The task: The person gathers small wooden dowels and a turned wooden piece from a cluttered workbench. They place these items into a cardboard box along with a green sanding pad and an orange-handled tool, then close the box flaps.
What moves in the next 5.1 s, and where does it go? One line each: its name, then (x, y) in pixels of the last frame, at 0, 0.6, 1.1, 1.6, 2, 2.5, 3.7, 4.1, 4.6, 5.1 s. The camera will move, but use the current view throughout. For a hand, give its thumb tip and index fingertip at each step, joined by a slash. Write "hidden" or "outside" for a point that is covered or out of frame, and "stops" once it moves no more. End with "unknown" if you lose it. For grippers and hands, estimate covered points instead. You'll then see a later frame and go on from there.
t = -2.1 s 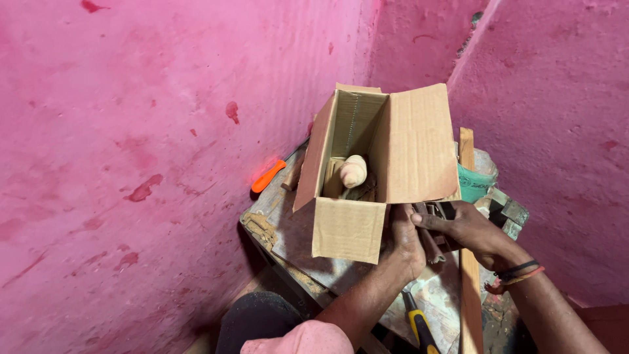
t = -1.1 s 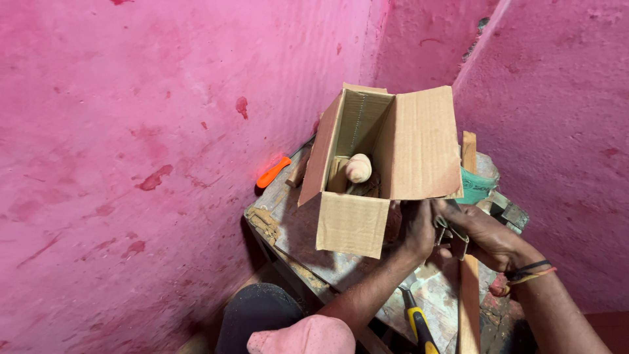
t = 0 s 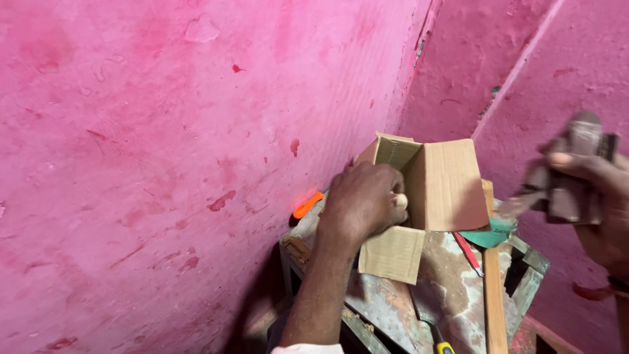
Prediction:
turned wooden spindle: (399, 203) (404, 140) (412, 133) (399, 138) (399, 155) (402, 140) stops
bunch of brown sandpaper pieces: (572, 172) (406, 191) (392, 210) (386, 216) (386, 216) (386, 216) hidden hidden hidden hidden
green sandpaper sheet: (489, 234) (489, 234) (489, 234) (489, 234) (511, 232) (484, 135) (403, 189) (394, 195) (398, 198) (393, 189)
left hand: (397, 217)/(394, 201) (397, 106)/(398, 118) (409, 115)/(405, 118) (412, 129)/(392, 108) (408, 124)/(399, 119) (397, 126)/(390, 117) (395, 131)/(388, 125) (396, 134)/(391, 126) (401, 136)/(392, 127) (409, 140)/(396, 125)
right hand: (560, 161)/(550, 154) (395, 188)/(406, 190) (393, 201)/(396, 204) (539, 166)/(529, 162) (510, 241)/(511, 243) (508, 134)/(502, 125) (409, 152)/(407, 148) (389, 167)/(393, 160) (402, 179)/(405, 170) (471, 241)/(483, 233)

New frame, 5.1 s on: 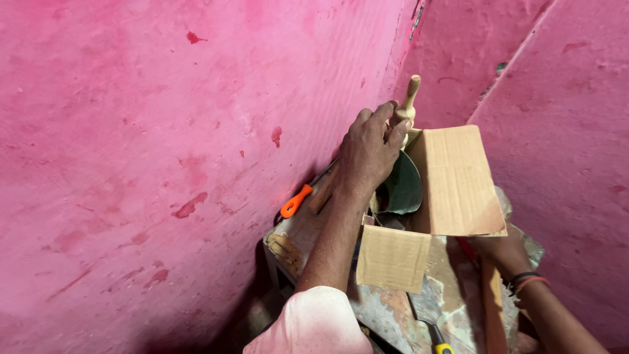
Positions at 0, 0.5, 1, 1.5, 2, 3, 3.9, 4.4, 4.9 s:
red utility knife: (467, 249) (479, 248) (515, 133) (404, 165) (377, 211) (377, 211) (377, 211) hidden hidden
short wooden dowel: (322, 193) (322, 193) (322, 193) (322, 193) (322, 193) (329, 178) (361, 166) (360, 194) (360, 230)
left hand: (410, 123)/(393, 104) (411, 121)/(392, 105) (406, 121)/(387, 108) (398, 127)/(385, 109) (405, 124)/(388, 108) (318, 193)/(317, 188) (384, 195)/(370, 152) (409, 207)/(405, 202) (309, 193)/(304, 187)
right hand: (469, 228)/(481, 219) (476, 219)/(487, 212) (522, 116)/(529, 80) (392, 156)/(405, 121) (397, 168)/(408, 156) (401, 112)/(412, 102) (407, 115)/(421, 106) stops

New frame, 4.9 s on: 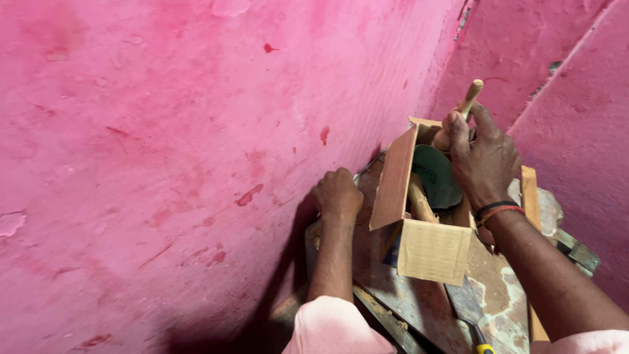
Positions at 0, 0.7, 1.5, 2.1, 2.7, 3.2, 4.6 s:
turned wooden spindle: (455, 122) (454, 122) (462, 123) (459, 123) (458, 129) (462, 116) (469, 118)
orange-handled tool: (335, 206) (334, 214) (416, 190) (433, 180) (447, 172) (466, 157) (443, 134)
left hand: (351, 188)/(346, 182) (353, 189)/(349, 188) (426, 201)/(415, 149) (428, 176)/(418, 164) (445, 188)/(444, 171) (459, 174)/(460, 153) (448, 144)/(439, 125)
right hand: (454, 117)/(467, 107) (453, 117)/(468, 109) (459, 117)/(472, 110) (458, 118)/(472, 112) (465, 118)/(459, 118) (463, 122)/(465, 99) (475, 110)/(475, 99)

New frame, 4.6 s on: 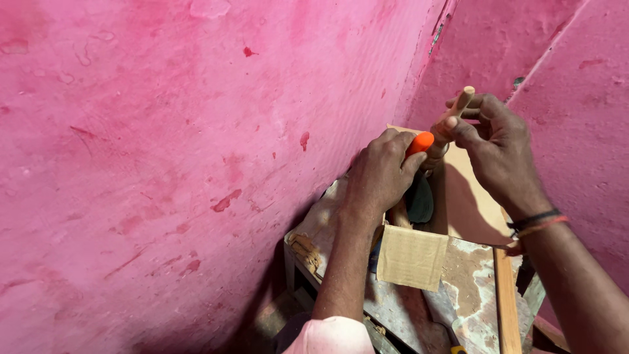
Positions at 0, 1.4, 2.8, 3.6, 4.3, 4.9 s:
turned wooden spindle: (444, 130) (413, 126) (420, 131) (365, 142) stops
orange-handled tool: (421, 145) (404, 119) (409, 123) (349, 150) stops
left hand: (425, 154)/(417, 135) (410, 134)/(396, 122) (408, 140)/(400, 119) (414, 165)/(401, 139) (359, 161)/(350, 166) (391, 201)/(378, 228)
right hand: (449, 123)/(449, 112) (430, 169)/(422, 166) (425, 174)/(428, 157) (445, 179)/(463, 157) (556, 198)/(502, 190) (444, 261)/(454, 195)

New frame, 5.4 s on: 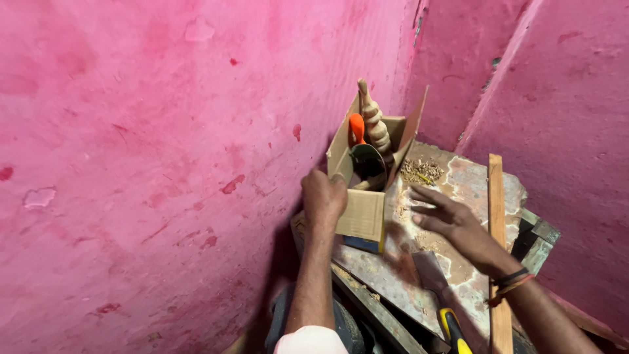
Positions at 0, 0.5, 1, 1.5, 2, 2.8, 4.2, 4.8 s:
cardboard box: (366, 175) (334, 182) stops
small yellow screwdriver: (425, 179) (425, 179) (431, 178) (472, 190) (482, 179) (470, 192) hidden (474, 195)
left hand: (337, 174)/(329, 179) (307, 181)/(294, 192) (294, 125)/(246, 110) (471, 196)/(462, 165) (465, 192)/(470, 206) (472, 211)/(475, 215) (467, 189)/(486, 190) (481, 213)/(481, 219)
right hand: (419, 220)/(415, 186) (441, 191)/(444, 185) (468, 187)/(472, 191) (499, 191)/(496, 197) (484, 183)/(470, 188) (495, 180)/(465, 184) (502, 190)/(468, 200) (509, 189)/(471, 189)

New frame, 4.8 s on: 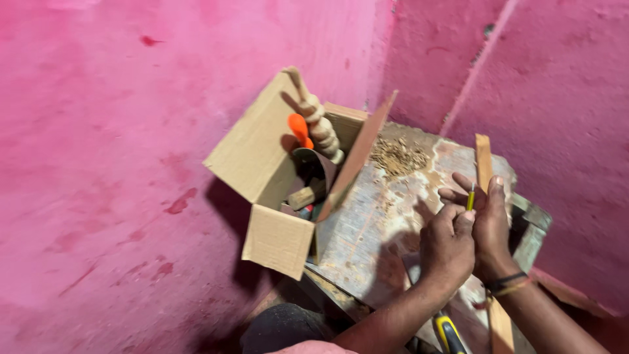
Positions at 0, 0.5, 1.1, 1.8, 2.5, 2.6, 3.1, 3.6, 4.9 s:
cardboard box: (300, 179) (300, 179) (300, 179) (300, 179) (279, 181) (281, 178) (288, 174) (288, 169) (316, 160)
small yellow screwdriver: (471, 200) (475, 129) (270, 167) hidden hidden hidden hidden hidden hidden
left hand: (472, 212)/(471, 216) (434, 172)/(426, 170) (480, 257)/(465, 246) (197, 271)/(240, 289) (212, 233)/(198, 205) (244, 230)/(205, 206) (306, 213)/(181, 199) (294, 224)/(234, 210) (289, 210)/(168, 181)
right hand: (504, 180)/(457, 178) (509, 135)/(500, 144) (270, 171)/(264, 151) (371, 117)/(369, 92) (282, 198)/(274, 158) (284, 202)/(274, 165) (306, 214)/(276, 175) (310, 228)/(280, 168) (363, 148)/(400, 86)

